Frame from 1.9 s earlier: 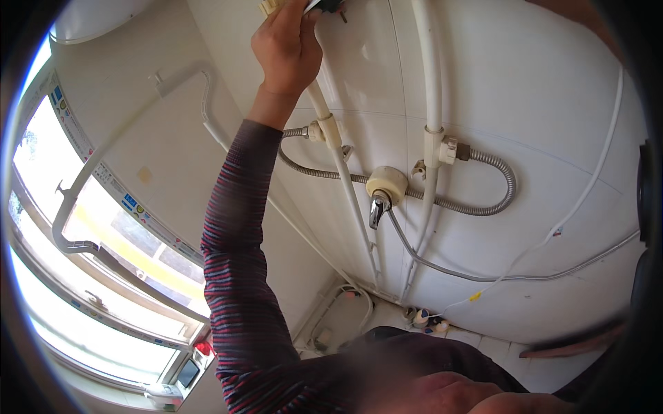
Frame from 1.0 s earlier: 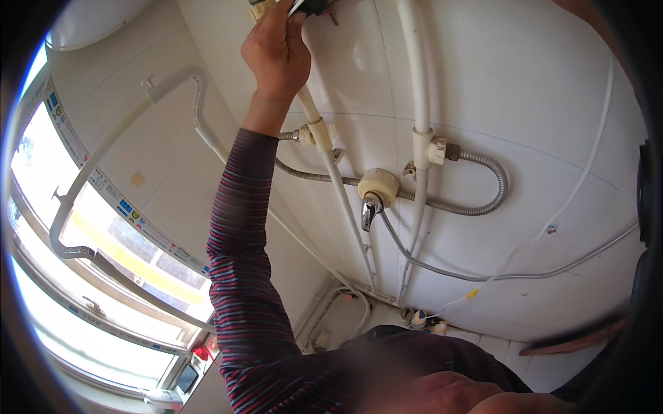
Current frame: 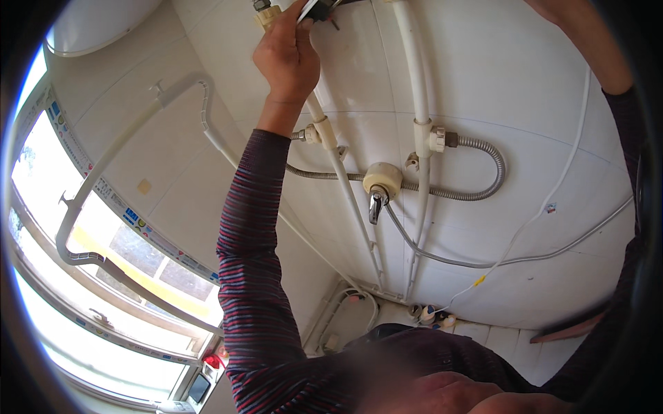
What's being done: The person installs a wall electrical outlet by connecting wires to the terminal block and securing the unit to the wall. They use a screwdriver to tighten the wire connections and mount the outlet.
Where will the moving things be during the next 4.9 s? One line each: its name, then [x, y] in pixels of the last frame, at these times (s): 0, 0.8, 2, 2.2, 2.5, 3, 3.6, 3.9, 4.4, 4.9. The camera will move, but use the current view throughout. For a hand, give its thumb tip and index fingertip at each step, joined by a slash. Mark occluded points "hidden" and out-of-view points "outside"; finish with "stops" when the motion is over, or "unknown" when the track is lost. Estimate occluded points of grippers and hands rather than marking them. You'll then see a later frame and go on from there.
gray square socket module: hidden hidden [232, 337] [232, 337] [232, 337] [241, 332] [229, 352] [240, 378] [240, 376] [235, 371]
yellow and black screwdriver: hidden hidden [382, 346] [368, 336] [348, 360] [315, 371] [261, 370] [253, 371] [250, 371] [244, 366]
left hand: [301, 20]/[301, 3] [315, 28]/[306, 8] [283, 384]/[277, 377] [249, 349]/[246, 340] [246, 319]/[244, 309] [246, 337]/[238, 329] [238, 357]/[226, 347] [250, 386]/[227, 376] [239, 372]/[246, 370] [235, 369]/[246, 366]
right hand: outside [531, 9]/outside [405, 343]/[401, 339] [388, 337]/[387, 331] [366, 365]/[369, 359] [333, 379]/[335, 373] [262, 373]/[265, 370] [255, 379]/[258, 378] [254, 378]/[256, 375] [248, 374]/[248, 370]

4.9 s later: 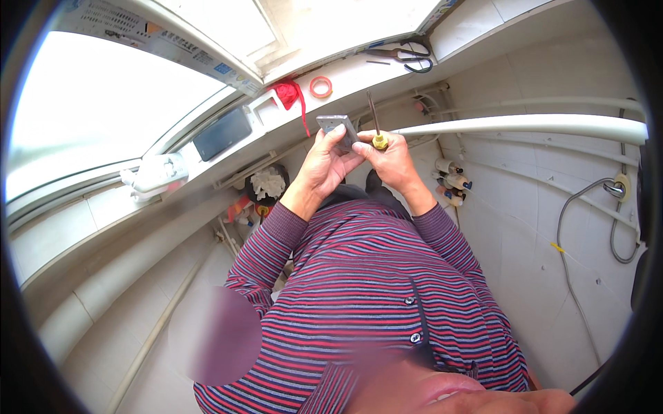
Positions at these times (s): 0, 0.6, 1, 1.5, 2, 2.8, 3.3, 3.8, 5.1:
gray square socket module: [340, 131] [312, 135] [318, 149] [336, 118] [361, 103] [333, 114] [332, 124] [321, 123] [320, 119]
yellow and black screwdriver: [380, 139] [370, 116] [359, 75] [344, 70] stops
black-handled scissors: [401, 55] [401, 55] [401, 55] [401, 55] [400, 59] [394, 147] [388, 157] [372, 162] [359, 155]
left hand: [338, 127]/[351, 129] [308, 124]/[313, 126] [312, 145]/[321, 143] [331, 114]/[336, 112] [351, 97]/[362, 97] [304, 98]/[325, 102] [307, 116]/[328, 117] [292, 127]/[314, 117] [298, 113]/[314, 109]
right hand: [356, 145]/[354, 138] [367, 129]/[368, 115] [370, 78]/[365, 74] [368, 71]/[361, 52] [405, 61]/[407, 53] [386, 133]/[382, 148] [375, 143]/[377, 135] [352, 134]/[349, 121] [338, 121]/[337, 111]

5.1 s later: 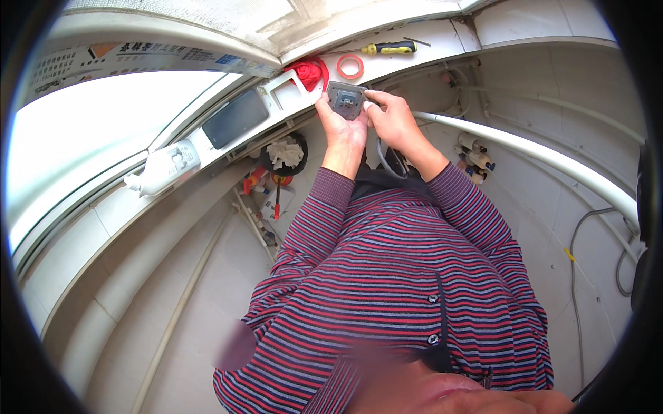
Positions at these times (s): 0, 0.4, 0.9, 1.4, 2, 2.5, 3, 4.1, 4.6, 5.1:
gray square socket module: [345, 100] [346, 103] [345, 102] [346, 103] [343, 115] [350, 130] [350, 122] [319, 156] [261, 151] [257, 136]
black-handled scissors: [387, 145] [387, 147] [376, 147] [395, 111] [407, 135] [427, 138] [434, 70] [376, 91] [261, 97] [259, 97]
square socket cover plate: hidden hidden hidden hidden [345, 107] [416, 85] [455, 32] stops
left hand: [320, 92]/[338, 87] [321, 97]/[340, 89] [319, 97]/[339, 91] [321, 94]/[340, 87] [317, 99]/[336, 101] [334, 106]/[363, 95] [329, 101]/[357, 84] [290, 149]/[333, 121] [234, 155]/[253, 123] [233, 135]/[255, 113]
right hand: [365, 104]/[365, 92] [368, 109]/[370, 94] [362, 106]/[366, 94] [360, 96]/[358, 98] [384, 127]/[389, 115] [431, 102]/[424, 113] [451, 42]/[444, 49] [391, 59]/[386, 70] [276, 73]/[275, 85] [311, 75]/[315, 78]

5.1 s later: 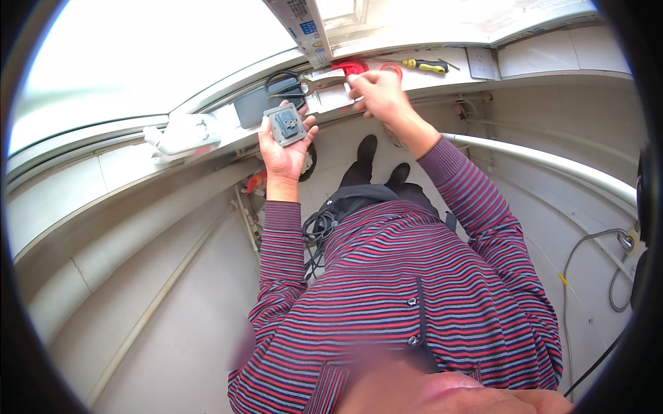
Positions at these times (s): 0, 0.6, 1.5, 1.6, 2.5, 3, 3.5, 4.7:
gray square socket module: [286, 124] [297, 124] [341, 101] [342, 100] [381, 93] [391, 91] [394, 92] [404, 94]
yellow and black screwdriver: [414, 64] [406, 94] [388, 155] [389, 155] [409, 171] [417, 170] stops
left hand: [263, 117]/[288, 102] [270, 119]/[300, 98] [315, 94]/[337, 73] [315, 93]/[338, 72] [341, 78]/[380, 60] [353, 76]/[392, 60] [356, 75]/[395, 59] [371, 77]/[406, 65]
right hand: [352, 76]/[353, 81] [417, 68]/[410, 60] [391, 157]/[380, 142] [392, 156]/[381, 141] [404, 150]/[393, 156] [404, 142]/[395, 147] stops

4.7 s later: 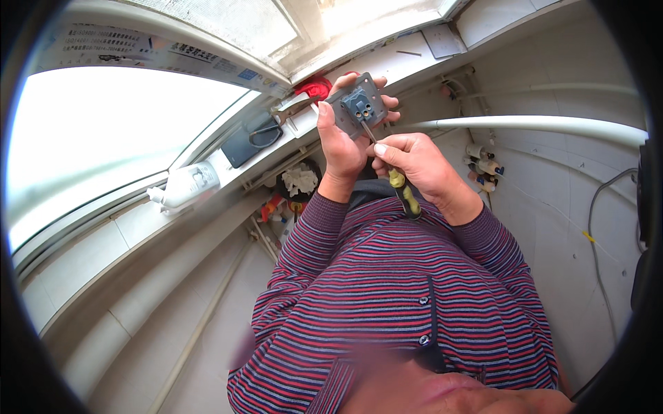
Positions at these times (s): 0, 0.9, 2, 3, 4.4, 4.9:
gray square socket module: [357, 105] [366, 112] [369, 105] [378, 103] [436, 139] [449, 145]
yellow and black screwdriver: [395, 176] [403, 186] [416, 180] [416, 179] hidden [465, 208]
left hand: [318, 100]/[354, 73] [328, 105]/[364, 81] [333, 93]/[365, 74] [337, 91]/[376, 72] [410, 113]/[440, 122] [426, 120]/[457, 121]
right hand: [375, 149]/[369, 152] [383, 155]/[378, 167] [393, 148]/[397, 156] [399, 137]/[395, 158] [455, 171]/[465, 159] [470, 187]/[457, 187]

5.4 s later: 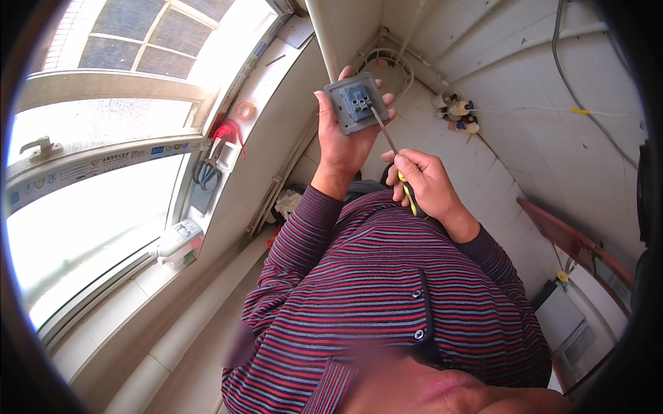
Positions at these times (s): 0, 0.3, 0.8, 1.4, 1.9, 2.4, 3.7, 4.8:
gray square socket module: [357, 102] [358, 101] [360, 98] [369, 97] [390, 91] [439, 81] [603, 113] hidden
yellow and black screwdriver: [402, 174] [404, 172] [405, 174] [413, 173] [454, 180] [485, 122] [627, 132] hidden
left hand: [313, 92]/[351, 69] [314, 89]/[352, 66] [315, 87]/[354, 64] [329, 81]/[367, 63] [353, 68]/[380, 67] [386, 86]/[397, 79] [591, 142]/[603, 78] unknown
right hand: [399, 158]/[384, 160] [399, 152]/[382, 162] [397, 150]/[388, 158] [405, 144]/[402, 159] [432, 141]/[435, 137] [469, 81]/[464, 92] [620, 126]/[611, 127] unknown

